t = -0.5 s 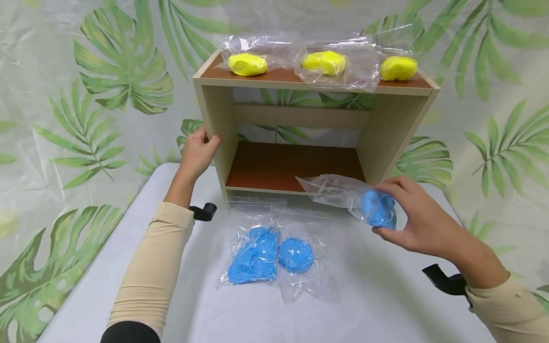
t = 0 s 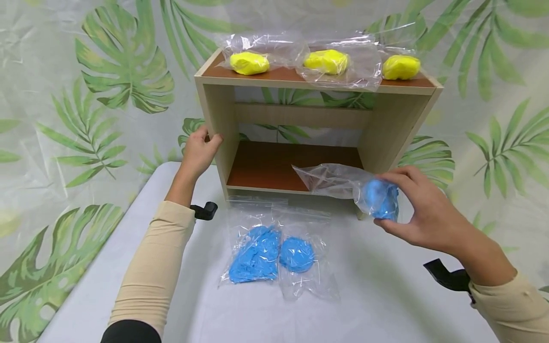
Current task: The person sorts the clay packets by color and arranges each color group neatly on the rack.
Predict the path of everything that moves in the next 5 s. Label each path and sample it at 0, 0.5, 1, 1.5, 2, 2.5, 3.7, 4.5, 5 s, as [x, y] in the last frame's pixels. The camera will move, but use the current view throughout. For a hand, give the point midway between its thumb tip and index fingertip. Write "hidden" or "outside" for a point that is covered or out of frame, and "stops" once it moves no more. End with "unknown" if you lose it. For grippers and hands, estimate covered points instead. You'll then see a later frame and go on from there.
small blue clay packet: [379, 199] [370, 199] [364, 200] [344, 195] [309, 187] [285, 178] [251, 175] [254, 175] [258, 176]
right hand: [380, 200] [370, 201] [362, 201] [341, 197] [307, 188] [286, 180] [253, 173] [256, 174] [271, 182]

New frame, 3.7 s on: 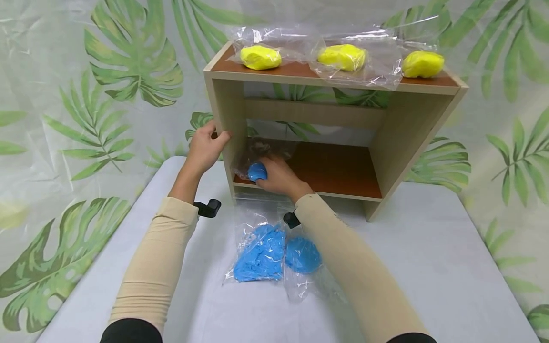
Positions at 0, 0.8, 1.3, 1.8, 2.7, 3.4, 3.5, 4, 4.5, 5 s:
round blue clay packet: [303, 255] [303, 255] [303, 255] [303, 255] [301, 254] [298, 253] [299, 253] [298, 252] [303, 249] [310, 244]
right hand: [261, 171] [264, 172] [279, 181] [303, 225] [299, 254] [298, 251] [298, 251] [298, 250] [304, 247] [307, 245]

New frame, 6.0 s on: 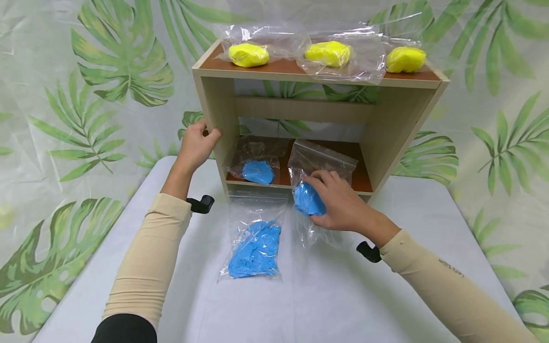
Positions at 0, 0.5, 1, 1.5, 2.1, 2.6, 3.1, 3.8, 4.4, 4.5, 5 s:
round blue clay packet: [309, 199] [304, 181] [297, 172] [293, 170] [290, 166] [292, 165] [297, 165] stops
right hand: [309, 199] [305, 180] [300, 170] [295, 169] [292, 164] [292, 158] [273, 197] [259, 243] [248, 247] stops

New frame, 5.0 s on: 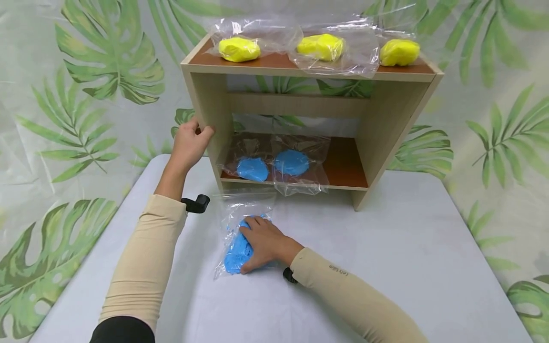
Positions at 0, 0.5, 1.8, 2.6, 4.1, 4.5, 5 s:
large blue clay packet: [245, 248] [245, 247] [246, 250] [273, 251] [319, 172] [320, 158] [328, 162]
right hand: [244, 247] [244, 247] [247, 247] [271, 250] [318, 169] [323, 155] [331, 159]

